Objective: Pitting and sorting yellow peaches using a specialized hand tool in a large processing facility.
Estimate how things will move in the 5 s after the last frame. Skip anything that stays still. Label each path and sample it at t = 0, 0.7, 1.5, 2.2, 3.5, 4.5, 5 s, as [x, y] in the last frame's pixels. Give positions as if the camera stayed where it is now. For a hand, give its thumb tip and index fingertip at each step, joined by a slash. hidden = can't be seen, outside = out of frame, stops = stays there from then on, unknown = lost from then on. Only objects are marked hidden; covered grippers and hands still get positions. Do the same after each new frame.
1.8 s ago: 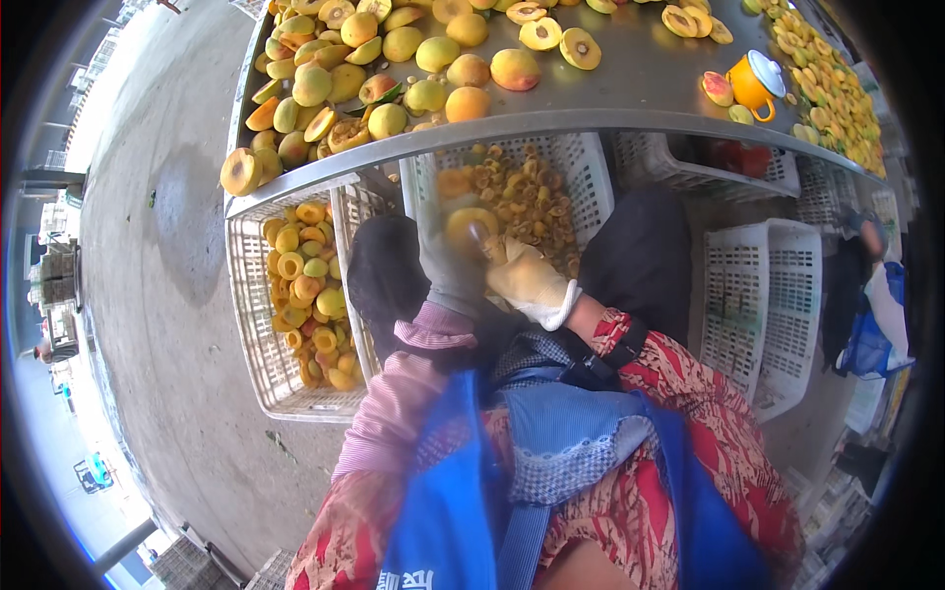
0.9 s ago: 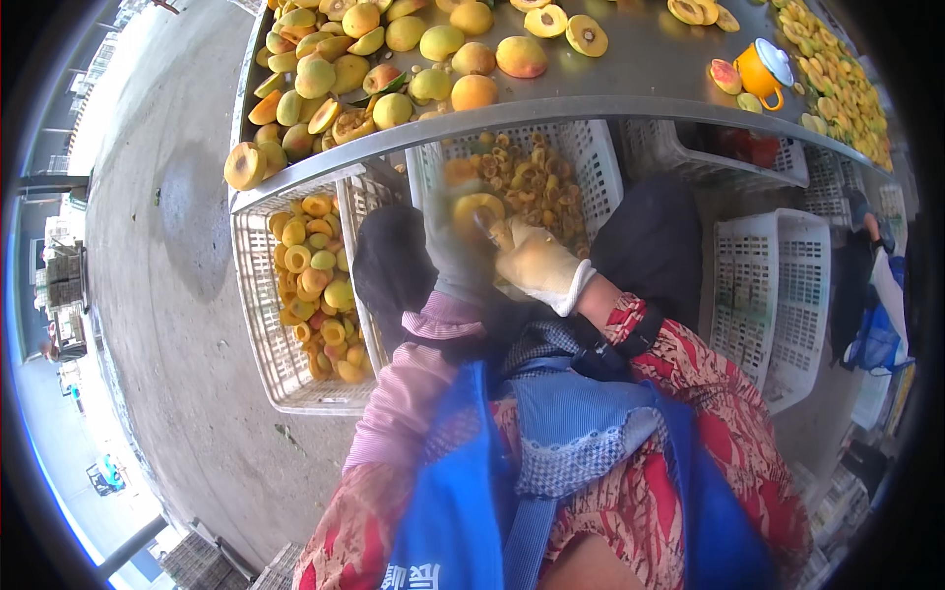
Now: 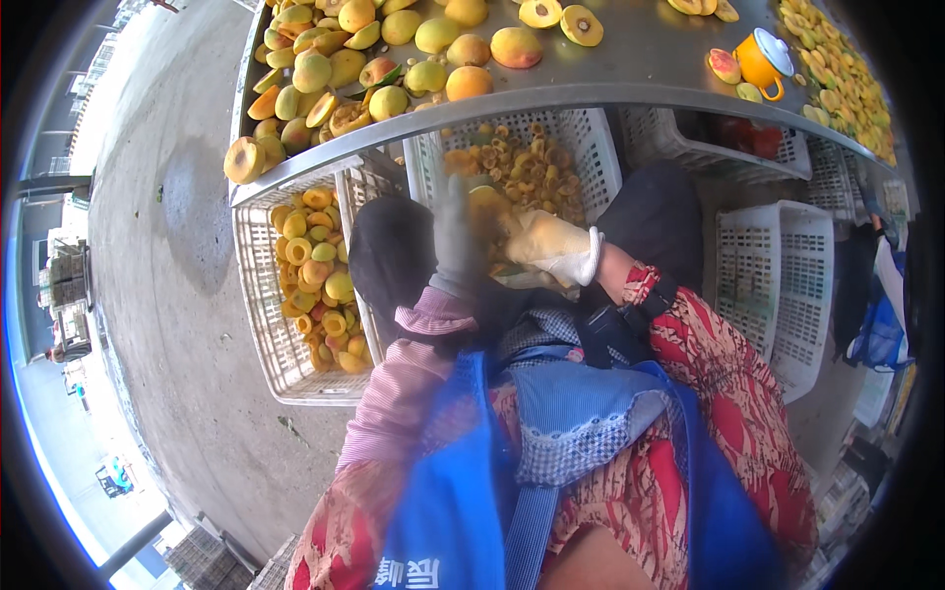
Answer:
metal pitting tool: [506, 224] [503, 233] [510, 257] [509, 217] hidden hidden hidden
yellow peach half: [487, 208] [490, 210] [503, 225] [361, 207] hidden hidden hidden
left hand: [461, 183]/[484, 185] [467, 183]/[493, 186] [489, 198]/[516, 217] [335, 183]/[371, 172] outside outside outside
right hand: [513, 255]/[505, 243] [502, 263]/[506, 269] [512, 280]/[536, 279] [538, 257]/[534, 258] outside outside [531, 9]/outside

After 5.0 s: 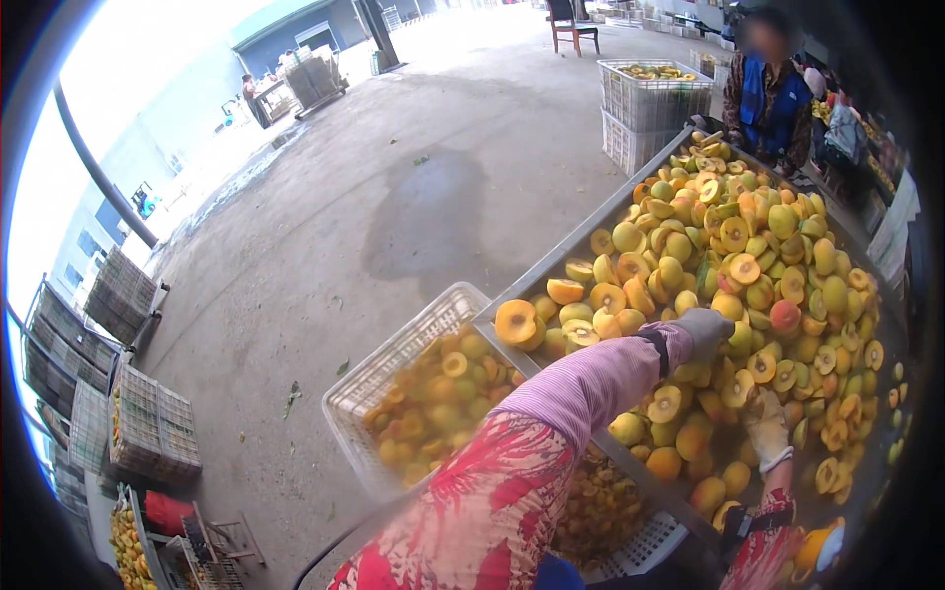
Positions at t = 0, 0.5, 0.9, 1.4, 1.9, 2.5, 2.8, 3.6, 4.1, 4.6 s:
metal pitting tool: hidden hidden [608, 499] [583, 515] [579, 518] [578, 548] [578, 550] hidden hidden hidden
orange peach half: hidden [680, 483] [585, 498] [591, 504] [588, 504] [593, 523] [601, 493] hidden hidden hidden
left hand: [719, 350]/[720, 338] [676, 480]/[678, 468] [591, 478]/[609, 477] [599, 491]/[612, 484] [602, 494]/[609, 483] [595, 521]/[613, 516] [595, 461]/[605, 457] [683, 410]/[687, 392] [639, 521]/[660, 512] [623, 532]/[640, 515]
right hand: [745, 412]/[758, 400] [667, 497]/[685, 476] [595, 517]/[614, 509] [574, 528]/[579, 532] [561, 526]/[567, 519] [583, 552]/[562, 569] [576, 560]/[557, 577] [591, 497]/[592, 493] [612, 523]/[632, 507] [631, 538]/[623, 519]

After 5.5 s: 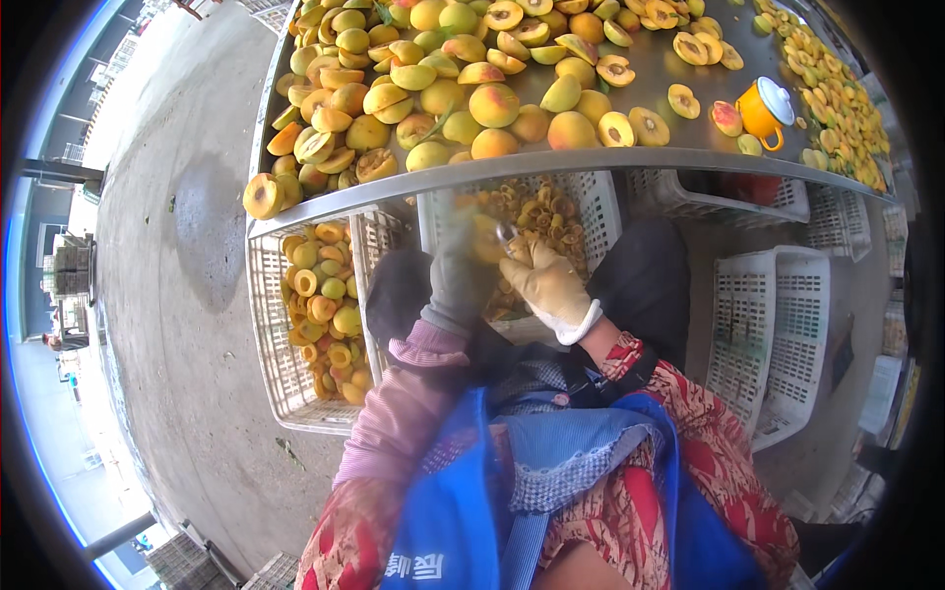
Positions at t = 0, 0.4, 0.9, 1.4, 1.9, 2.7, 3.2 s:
metal pitting tool: [506, 236] [535, 222] [490, 261] [496, 262] [492, 263] [494, 273] hidden
yellow-green peach half: [486, 239] [502, 235] [482, 249] [481, 248] [474, 251] [480, 258] [484, 274]
left hand: [485, 234]/[484, 209] [497, 238]/[492, 213] [457, 225]/[479, 221] [481, 236]/[462, 207] [445, 228]/[464, 220] [468, 230]/[481, 229] [468, 239]/[483, 249]
right hand: [504, 274]/[516, 258] [511, 229]/[495, 221] [494, 292]/[510, 275] [491, 286]/[508, 268] [486, 289]/[502, 266] [493, 293]/[499, 279] [510, 303]/[503, 279]

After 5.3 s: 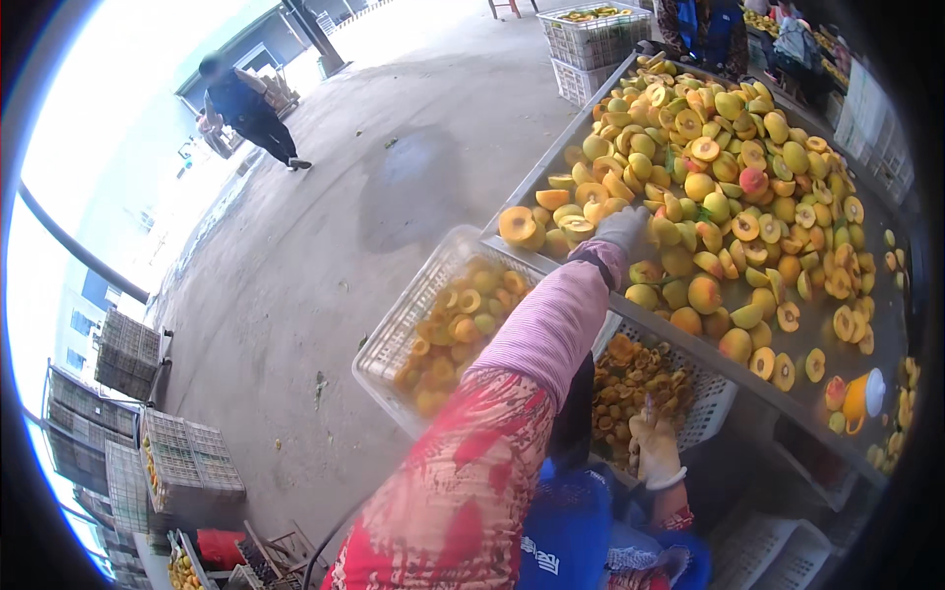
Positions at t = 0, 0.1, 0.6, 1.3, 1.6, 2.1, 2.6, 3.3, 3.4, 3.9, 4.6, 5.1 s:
metal pitting tool: [648, 409] [653, 398] [629, 389] [617, 398] [613, 409] [619, 411] [639, 409] [649, 387] [650, 382] [657, 360] [644, 384] [684, 377]
yellow peach half: hidden [625, 220] [625, 367] [616, 378] [619, 389] [625, 392] [607, 363] hidden hidden hidden hidden hidden
red-blushed peach half: [704, 294] [704, 294] [704, 294] [704, 294] [704, 294] [704, 294] [704, 294] [708, 305] [708, 310] [627, 378] [620, 375] [629, 399]
left hand: [649, 246]/[637, 217] [634, 227]/[620, 211] [626, 370]/[631, 350] [611, 353]/[623, 352] [630, 379]/[635, 366] [627, 356]/[631, 367] [607, 327]/[611, 328] [715, 306]/[707, 281] [713, 322]/[711, 288] [619, 356]/[637, 359] [614, 354]/[631, 354] [631, 381]/[642, 380]
right hand: [632, 421]/[631, 423] [641, 412]/[637, 409] [626, 386]/[625, 376] [607, 412]/[613, 406] [603, 421]/[603, 424] [604, 432]/[611, 440] [636, 435]/[629, 438] [628, 405]/[631, 394] [674, 377]/[659, 374] [639, 376]/[650, 365] [626, 400]/[637, 395] [666, 385]/[664, 388]

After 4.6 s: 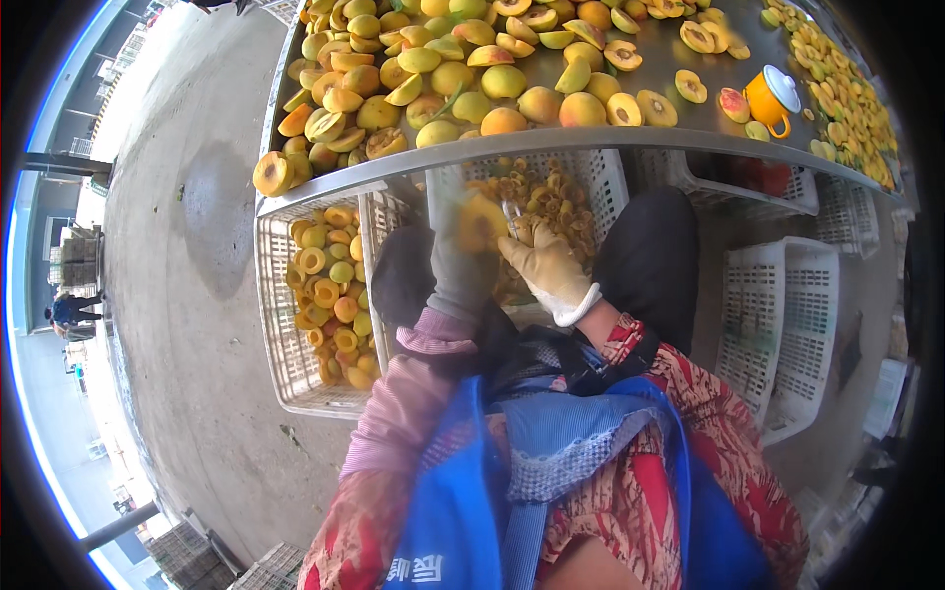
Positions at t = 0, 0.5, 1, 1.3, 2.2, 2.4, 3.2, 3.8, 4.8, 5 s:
metal pitting tool: [512, 215] [554, 180] [497, 234] [497, 239] hidden hidden [500, 284] [510, 307] [517, 248] [527, 201]
red-blushed peach half: [478, 224] [510, 239] [481, 227] [480, 237] [487, 241] [483, 237] [500, 245] [515, 261] hidden hidden
left hand: [454, 209]/[476, 196] [497, 221]/[511, 212] [474, 214]/[484, 198] [468, 211]/[478, 197] [467, 213]/[479, 205] [464, 217]/[477, 209] [487, 214]/[501, 220] [516, 236]/[525, 237] [440, 70]/[422, 54] [430, 75]/[424, 65]
right hand: [503, 244]/[514, 230] [539, 200]/[542, 204] [492, 271]/[503, 248] [494, 266]/[496, 249] [490, 274]/[482, 268] [488, 273]/[486, 260] [506, 287]/[520, 291] [518, 304]/[525, 305] [527, 267]/[533, 267] [523, 240]/[525, 239]

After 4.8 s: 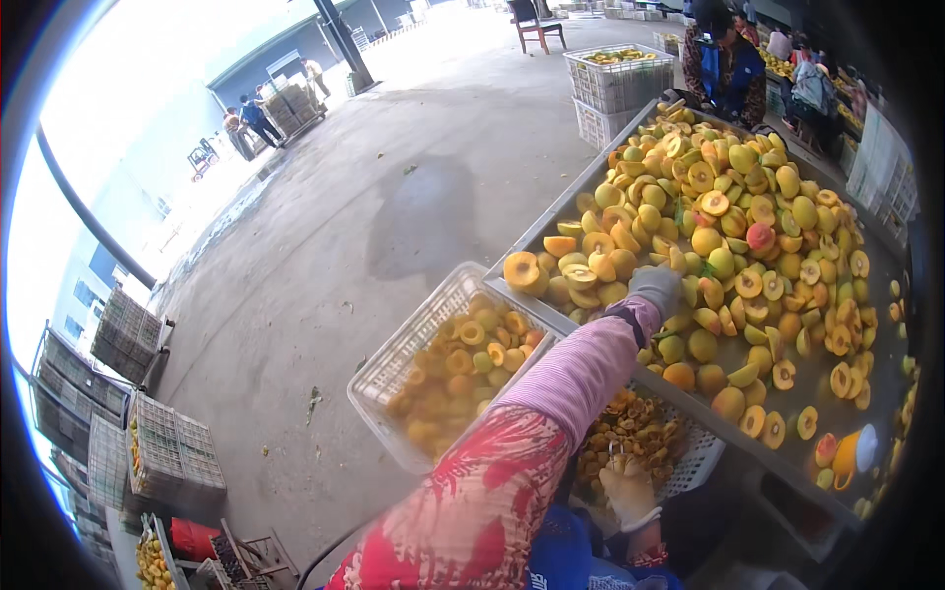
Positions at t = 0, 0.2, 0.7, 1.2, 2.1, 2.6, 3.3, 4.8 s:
metal pitting tool: [616, 453] [649, 429] [663, 432] [616, 436] [604, 443] [607, 447] [626, 449] [624, 436]
yellow peach half: hidden hidden [640, 432] [617, 426] [609, 427] [611, 428] [571, 370] hidden
left hand: [673, 296]/[670, 273] [665, 295]/[666, 283] [634, 420]/[648, 401] [624, 416]/[636, 403] [611, 399]/[621, 404] [614, 402]/[624, 411] [582, 359]/[581, 347] [611, 407]/[624, 408]
right hand: [611, 470]/[613, 473] [625, 452]/[626, 451] [655, 430]/[644, 420] [601, 456]/[610, 454] [592, 456]/[601, 456] [595, 456]/[589, 460] [616, 474]/[604, 482] [611, 450]/[617, 447]

